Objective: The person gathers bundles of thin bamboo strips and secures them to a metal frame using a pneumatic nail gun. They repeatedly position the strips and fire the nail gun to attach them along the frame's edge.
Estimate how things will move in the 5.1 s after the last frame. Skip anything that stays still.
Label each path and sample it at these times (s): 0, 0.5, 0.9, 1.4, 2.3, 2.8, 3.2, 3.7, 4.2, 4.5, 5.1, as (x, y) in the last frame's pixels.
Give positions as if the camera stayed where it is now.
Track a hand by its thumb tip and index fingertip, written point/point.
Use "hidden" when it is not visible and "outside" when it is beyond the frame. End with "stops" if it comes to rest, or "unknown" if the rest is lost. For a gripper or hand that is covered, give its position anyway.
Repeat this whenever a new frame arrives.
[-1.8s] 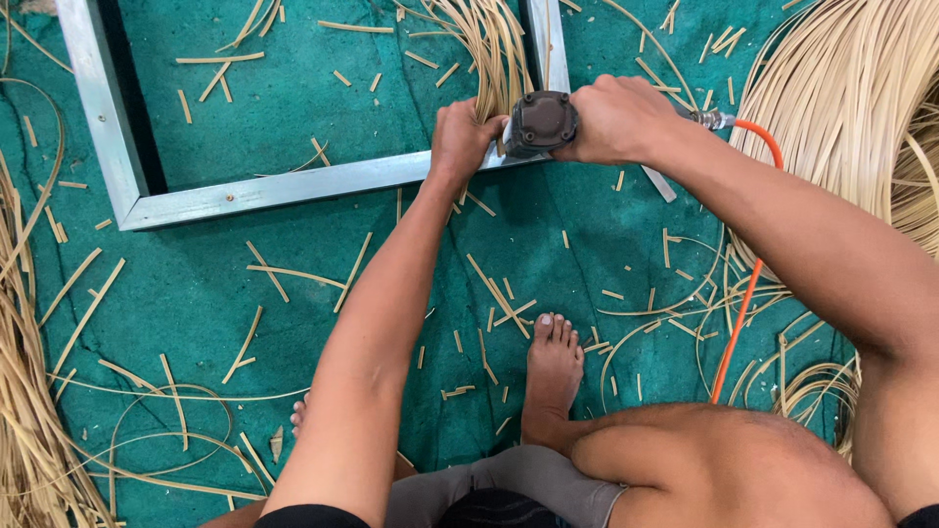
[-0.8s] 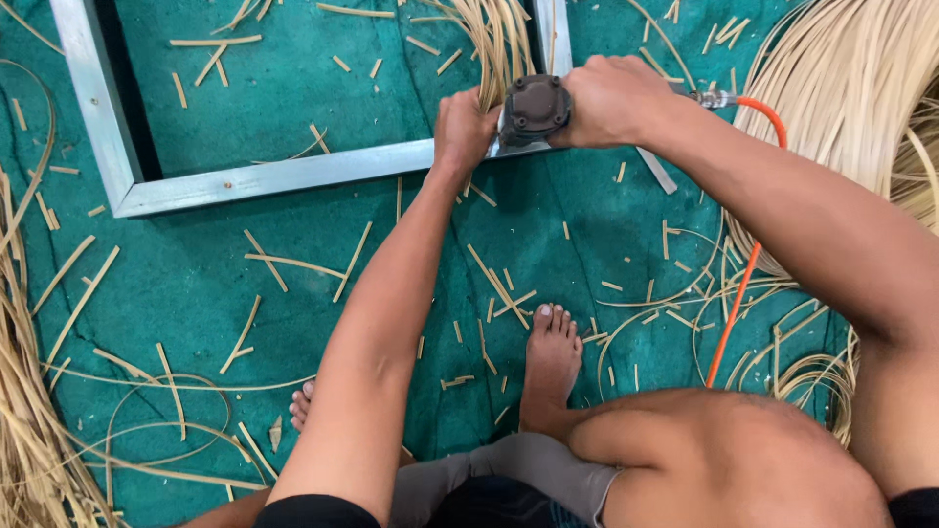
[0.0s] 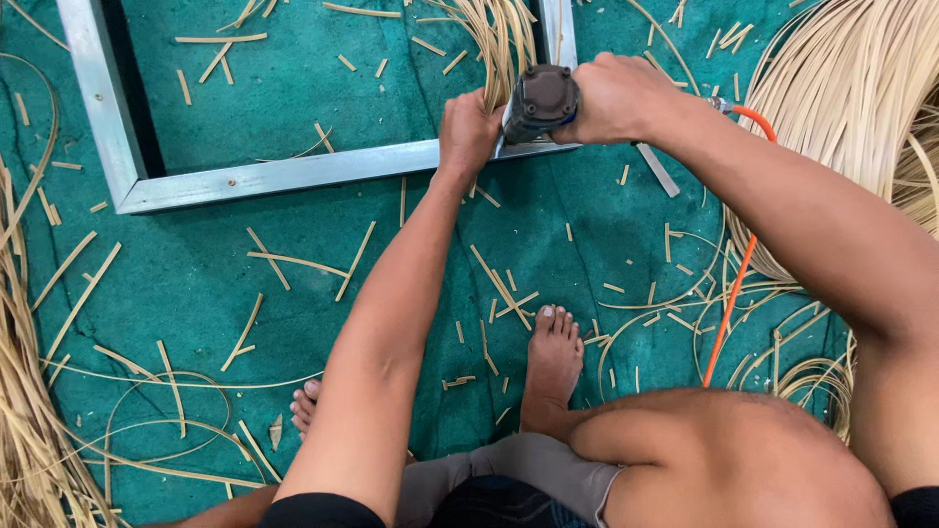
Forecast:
blue and gray pneumatic nail gun: (544, 101) (551, 220) (525, 239) (537, 244) stops
bundle of thin bamboo strips: (499, 44) (486, 37) (439, 36) (433, 33) (476, 58) (479, 66) (489, 78) (496, 66) (493, 48) (484, 36) (485, 46)
left hand: (509, 102)/(500, 112) (506, 103)/(489, 108) (450, 77)/(465, 96) (456, 34)/(466, 25) (516, 106)/(512, 96) (508, 105)/(511, 103) (508, 120)/(519, 109) (526, 115)/(517, 111) (520, 97)/(511, 93) (514, 79)/(501, 89) (518, 91)/(510, 98)
right hand: (553, 139)/(582, 109) (570, 251)/(525, 215) (545, 241)/(540, 214) (521, 129)/(497, 163) (515, 135)/(517, 128) (519, 123)/(522, 130) (524, 127)/(525, 137) (524, 140)/(527, 148) (531, 98)/(530, 112) (511, 112)/(511, 121) (515, 135)/(516, 141)

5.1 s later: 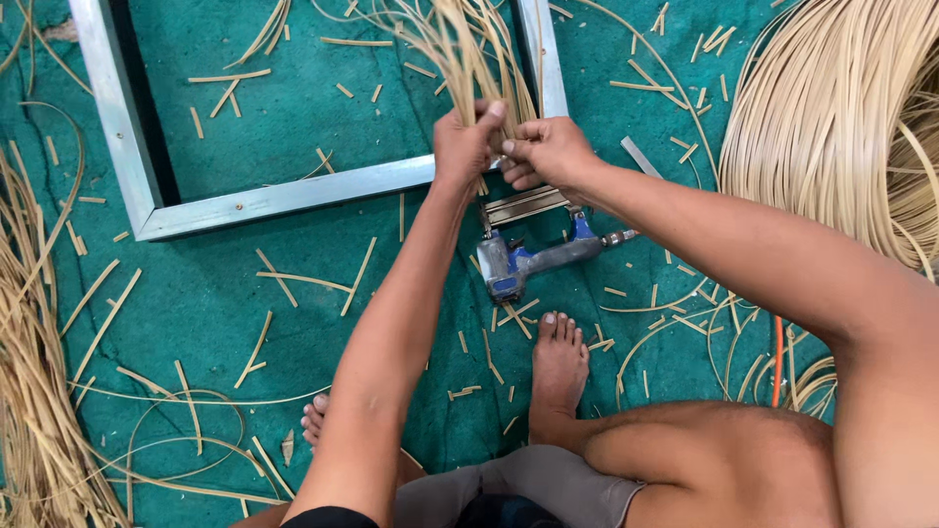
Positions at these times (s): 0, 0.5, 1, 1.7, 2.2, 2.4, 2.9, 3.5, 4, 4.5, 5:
blue and gray pneumatic nail gun: (534, 249) (534, 249) (534, 249) (534, 249) (534, 249) (532, 242) (552, 149) (523, 119) (522, 115) (514, 121) (506, 117)
bundle of thin bamboo strips: (467, 65) (471, 74) (471, 75) (471, 79) (469, 77) (471, 79) (474, 88) (475, 90) (474, 96) stops
left hand: (502, 104)/(495, 111) (505, 119)/(494, 122) (509, 113)/(502, 113) (508, 123)/(498, 135) (490, 128)/(470, 139) (490, 132)/(476, 132) (488, 130)/(470, 133) (486, 131)/(471, 130) (484, 132)/(470, 133) (484, 129)/(469, 132) (471, 126)/(466, 135)
right hand: (501, 146)/(503, 151) (507, 147)/(501, 157) (507, 151)/(511, 153) (506, 153)/(514, 151) (526, 230)/(537, 231) (544, 277)/(531, 249) (559, 190)/(562, 167) (522, 160)/(543, 126) (528, 153)/(546, 122) (519, 155)/(541, 126) (519, 151)/(539, 118)

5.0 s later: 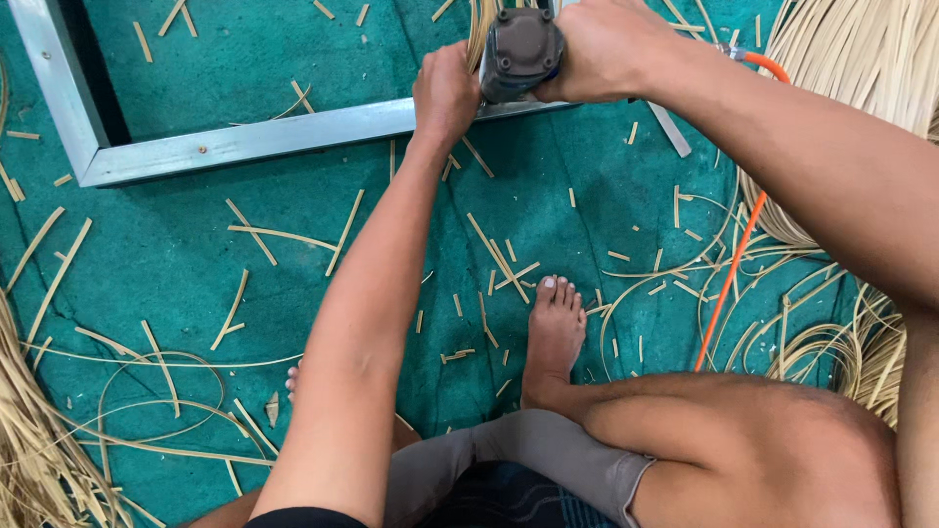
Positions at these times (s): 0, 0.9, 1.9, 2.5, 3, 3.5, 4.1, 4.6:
blue and gray pneumatic nail gun: (525, 51) (552, 192) (547, 201) stops
bundle of thin bamboo strips: (480, 26) (456, 14) (476, 12) outside outside outside outside outside
left hand: (480, 61)/(473, 73) (486, 38)/(477, 36) (508, 63)/(511, 50) (531, 71)/(532, 59) (528, 76)/(525, 69) (494, 46)/(516, 44) (529, 43)/(525, 43) (526, 47)/(517, 68)
right hand: (539, 95)/(563, 55) (577, 223)/(545, 198) (516, 114)/(515, 117) (538, 95)/(536, 100) (534, 95)/(525, 123) (559, 43)/(549, 59) (549, 67)/(546, 77) (538, 78)/(532, 90)

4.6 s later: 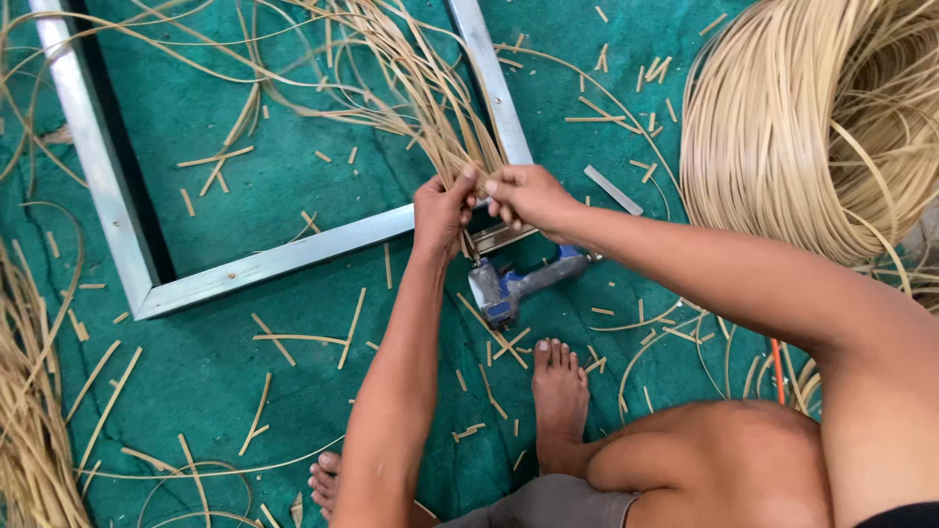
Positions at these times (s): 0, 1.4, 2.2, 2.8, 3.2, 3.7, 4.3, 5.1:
blue and gray pneumatic nail gun: (519, 274) (519, 274) (519, 274) (510, 262) (493, 170) (470, 166) (470, 161) (452, 172)
bundle of thin bamboo strips: (437, 132) (429, 142) (408, 135) (422, 134) stops
left hand: (473, 164)/(469, 179) (479, 176)/(474, 183) (452, 176)/(436, 186) (446, 185)/(431, 187) (448, 182)/(427, 192) (443, 184)/(431, 186) (443, 182)/(433, 182) (437, 183)/(430, 191)
right hand: (487, 184)/(485, 192) (479, 194)/(481, 196) (497, 232)/(495, 229) (518, 292)/(501, 248) (499, 206)/(513, 185) (477, 202)/(495, 176) (477, 194)/(505, 163) (473, 196)/(487, 165)

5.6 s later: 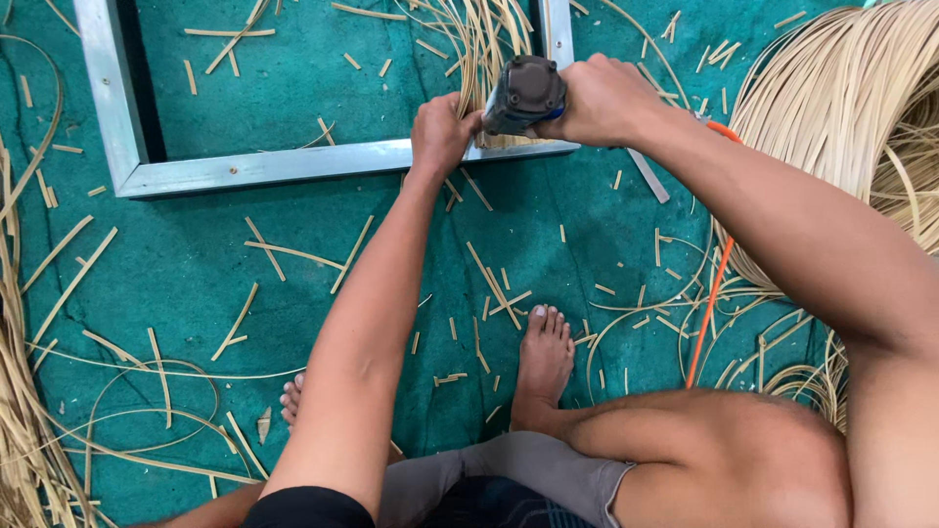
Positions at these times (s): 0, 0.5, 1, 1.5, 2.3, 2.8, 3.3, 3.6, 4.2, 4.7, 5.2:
blue and gray pneumatic nail gun: (528, 94) (514, 103) (496, 122) (530, 234) stops
bundle of thin bamboo strips: (477, 53) (474, 55) (474, 45) (473, 49) (441, 51) (465, 84) (457, 92) (451, 100) (450, 107) (444, 109) (462, 56)
left hand: (482, 113)/(464, 122) (480, 107)/(470, 115) (468, 111)/(468, 118) (493, 112)/(481, 108) (461, 100)/(463, 91) (504, 131)/(499, 136) (486, 133)/(494, 134) (494, 145)/(495, 140) (492, 167)/(489, 171) (489, 187)/(481, 189) (475, 122)/(450, 123)
right hand: (529, 133)/(559, 112) (513, 143)/(536, 117) (511, 147)/(515, 121) (542, 260)/(506, 231) (520, 123)/(505, 100) (485, 172)/(484, 187) (487, 172)/(479, 183) (494, 184)/(483, 193) (480, 197)/(479, 217) (488, 200)/(483, 198) (541, 283)/(543, 247)

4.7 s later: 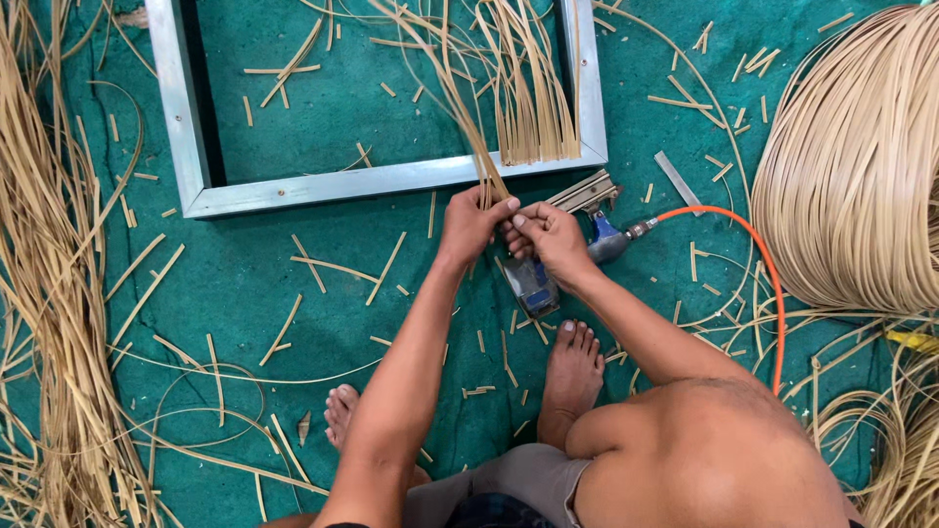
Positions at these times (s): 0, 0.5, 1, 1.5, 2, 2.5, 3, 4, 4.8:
blue and gray pneumatic nail gun: (550, 261) (556, 254) (557, 158) (529, 133) (527, 127) (522, 133) (545, 250) stops
bundle of thin bamboo strips: (472, 132) (489, 83) (495, 84) (495, 84) (495, 80) (496, 80) (436, 80) (472, 75) (490, 92)
left hand: (516, 205)/(508, 207) (502, 143)/(478, 145) (501, 145)/(483, 147) (493, 143)/(479, 146) (487, 142)/(481, 146) (490, 138)/(482, 147) (453, 115)/(464, 127) (502, 120)/(512, 97) (519, 127)/(510, 132)
right hand: (515, 218)/(510, 215) (569, 299)/(571, 263) (546, 200)/(580, 180) (530, 168)/(560, 141) (532, 162)/(556, 136) (531, 164)/(552, 135) (556, 277)/(533, 243) (501, 159)/(520, 168) (521, 157)/(519, 158)

